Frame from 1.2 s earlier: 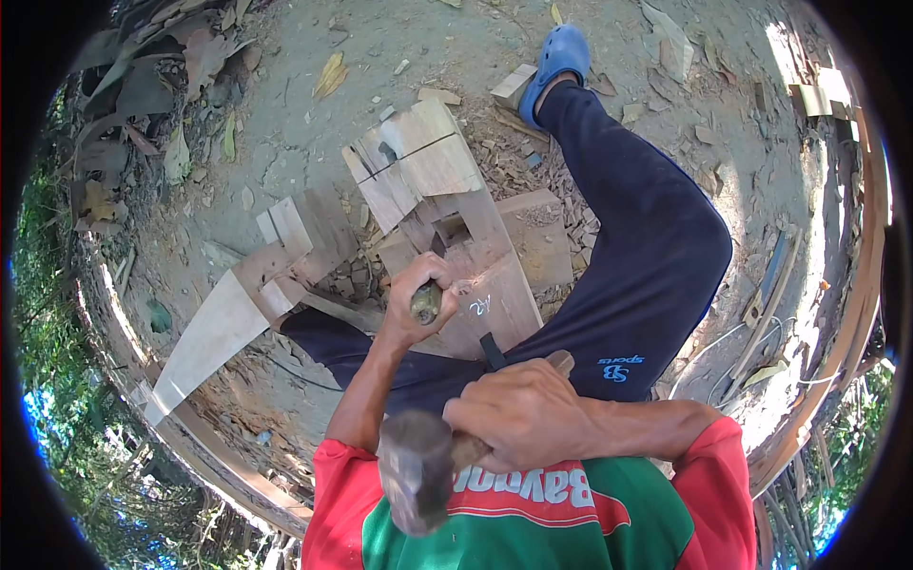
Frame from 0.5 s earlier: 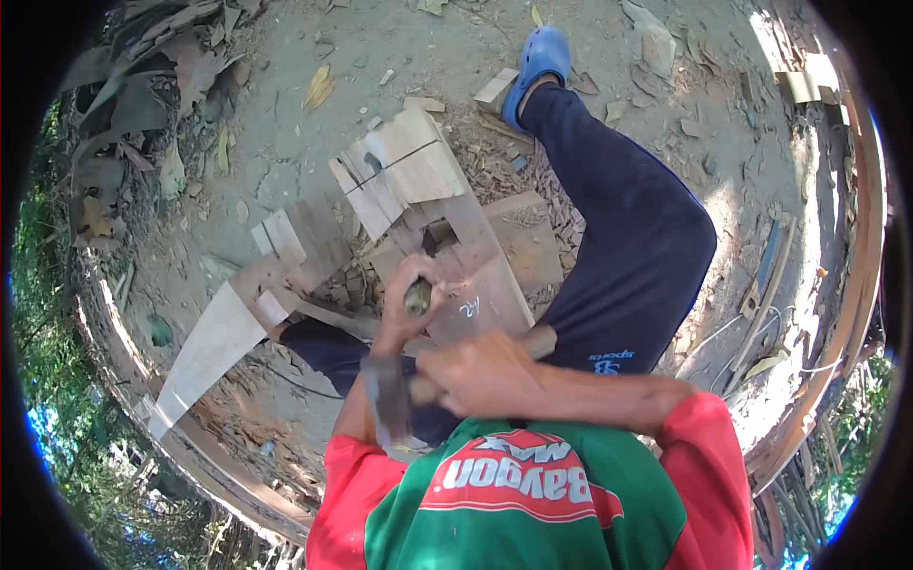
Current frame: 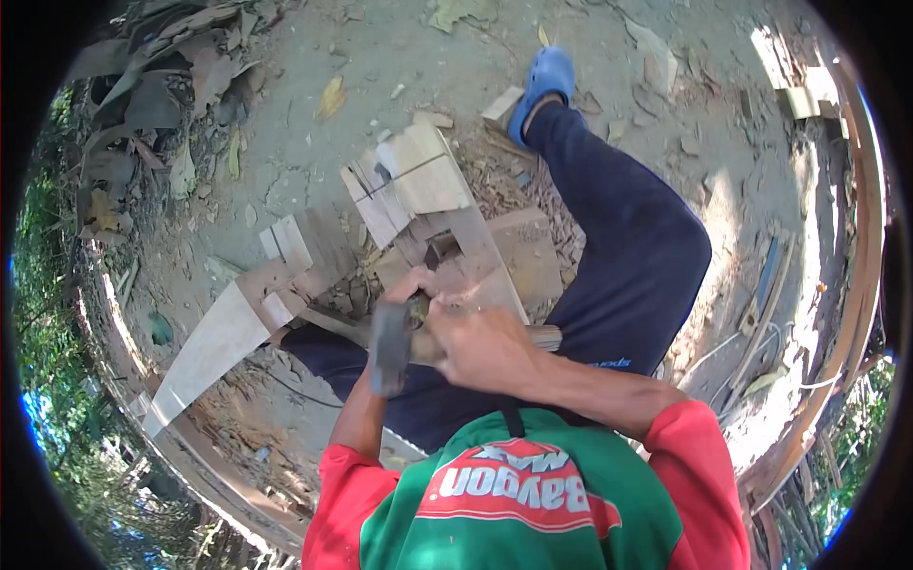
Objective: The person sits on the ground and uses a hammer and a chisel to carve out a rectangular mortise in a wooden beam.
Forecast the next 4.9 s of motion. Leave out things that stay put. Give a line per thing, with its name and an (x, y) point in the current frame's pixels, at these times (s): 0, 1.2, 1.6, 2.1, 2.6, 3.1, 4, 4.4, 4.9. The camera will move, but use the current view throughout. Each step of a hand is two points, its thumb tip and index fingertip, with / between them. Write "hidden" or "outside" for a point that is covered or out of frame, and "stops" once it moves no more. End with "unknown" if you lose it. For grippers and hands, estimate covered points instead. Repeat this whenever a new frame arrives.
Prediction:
steel sledge hammer with short wooden handle: (402, 346) (415, 307) (420, 362) (429, 384) (439, 415) (440, 422) (443, 429) (464, 399) (464, 334)
chisel with olive-green handle: hidden (436, 251) (421, 295) (445, 310) (448, 300) (448, 300) (448, 297) (450, 302) (449, 288)
left hand: (441, 295)/(432, 293) (446, 284)/(434, 274) (443, 294)/(425, 277) (470, 301)/(449, 300) (474, 279)/(455, 278) stops
right hand: (441, 368)/(427, 335) (449, 328)/(449, 308) (454, 368)/(450, 344) (459, 388)/(450, 366) (456, 393)/(454, 375) (469, 413)/(461, 389) (471, 412)/(455, 389) (476, 359)/(474, 342) (494, 340)/(493, 320)

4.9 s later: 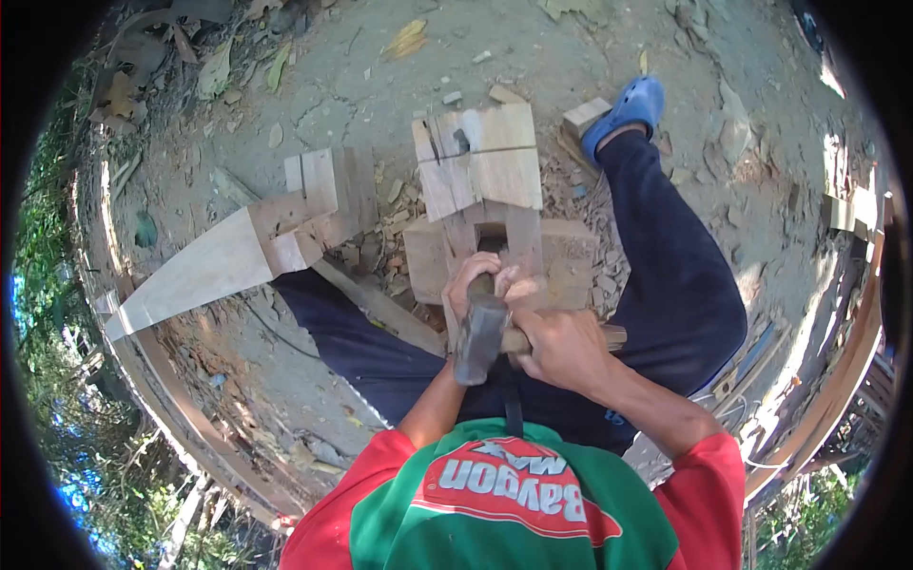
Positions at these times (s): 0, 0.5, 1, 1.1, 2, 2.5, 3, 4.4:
steel sledge hammer with short wooden handle: (492, 339) (498, 408) (500, 390) (515, 414) (661, 348) (672, 349) (661, 349) (649, 341)
chisel with olive-green handle: (484, 284) (489, 303) (487, 299) (450, 318) (353, 345) (357, 346) (389, 372) (347, 329)
left hand: (508, 280)/(497, 275) (522, 281)/(508, 281) (513, 285)/(500, 282) (483, 300)/(467, 298) (364, 340)/(357, 347) (368, 339)/(359, 350) (416, 364)/(400, 353) (379, 327)/(361, 321)
right hand: (521, 352)/(526, 333) (517, 378)/(520, 354) (522, 387)/(524, 363) (542, 404)/(547, 381) (644, 368)/(661, 368) (653, 369)/(667, 363) (643, 369)/(665, 368) (633, 360)/(657, 363)

